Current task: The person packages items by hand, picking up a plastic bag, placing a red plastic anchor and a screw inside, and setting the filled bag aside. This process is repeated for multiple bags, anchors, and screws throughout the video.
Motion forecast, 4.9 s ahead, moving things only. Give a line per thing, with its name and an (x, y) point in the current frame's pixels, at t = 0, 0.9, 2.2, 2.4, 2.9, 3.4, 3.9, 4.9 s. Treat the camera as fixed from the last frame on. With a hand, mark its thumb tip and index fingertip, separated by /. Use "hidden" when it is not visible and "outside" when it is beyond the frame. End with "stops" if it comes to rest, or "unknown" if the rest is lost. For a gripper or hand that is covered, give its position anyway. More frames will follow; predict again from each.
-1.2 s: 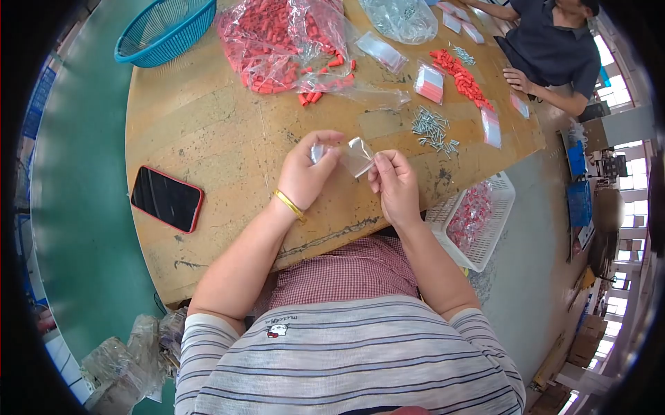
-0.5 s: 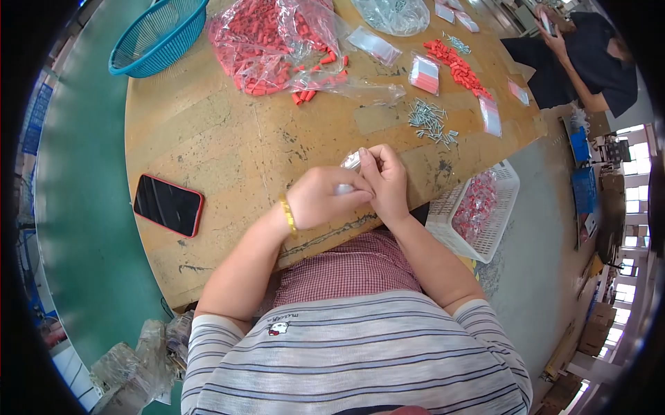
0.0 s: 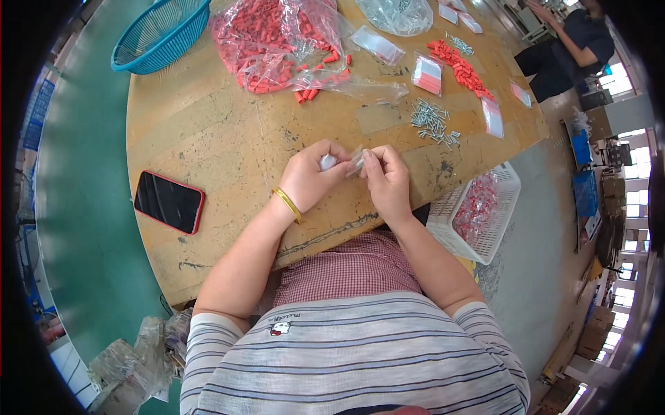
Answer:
small clear plastic bag: (355, 162) (352, 158) (354, 163) (353, 162) (347, 157) (342, 153) (349, 157) (362, 163)
folded bunch of small plastic bags: (327, 162) (328, 164) (333, 169) (330, 171) (328, 167) hidden hidden (342, 177)
red plastic anchors: (309, 94) (309, 94) (303, 92) (296, 88) (307, 85) (341, 142) (347, 152) (360, 161)
left hand: (348, 165)/(345, 159) (350, 169)/(336, 167) (339, 174)/(337, 168) (337, 173)/(335, 168) (341, 168)/(338, 165) (337, 163)/(331, 159) (343, 167)/(340, 163) (354, 175)/(353, 170)
right hand: (365, 155)/(366, 162) (359, 161)/(361, 159) (321, 104)/(315, 95) (308, 105)/(308, 100) (319, 101)/(321, 98) (355, 150)/(351, 144) (354, 154)/(354, 153) (422, 120)/(421, 119)

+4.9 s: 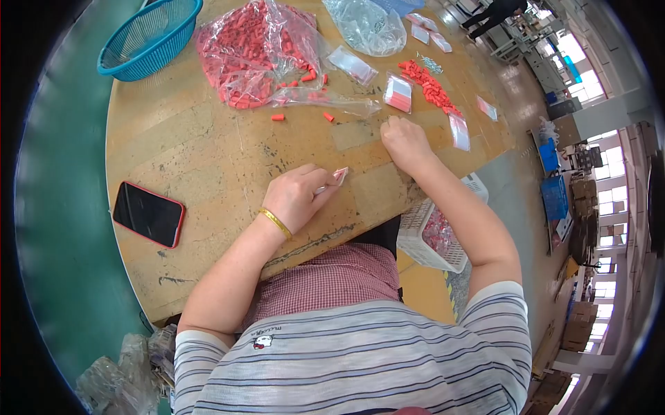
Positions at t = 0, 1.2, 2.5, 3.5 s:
small clear plastic bag: (339, 176) (341, 179) (337, 173) (333, 191)
folded bunch of small plastic bags: (320, 190) (324, 192) (322, 186) (303, 177)
red plastic anchors: (338, 174) (339, 177) (334, 171) (339, 194)
silver screw: hidden (381, 133) (344, 164) hidden
right hand: (393, 136)/(392, 136) (386, 135)/(386, 130) (351, 171)/(349, 157) (340, 181)/(338, 180)

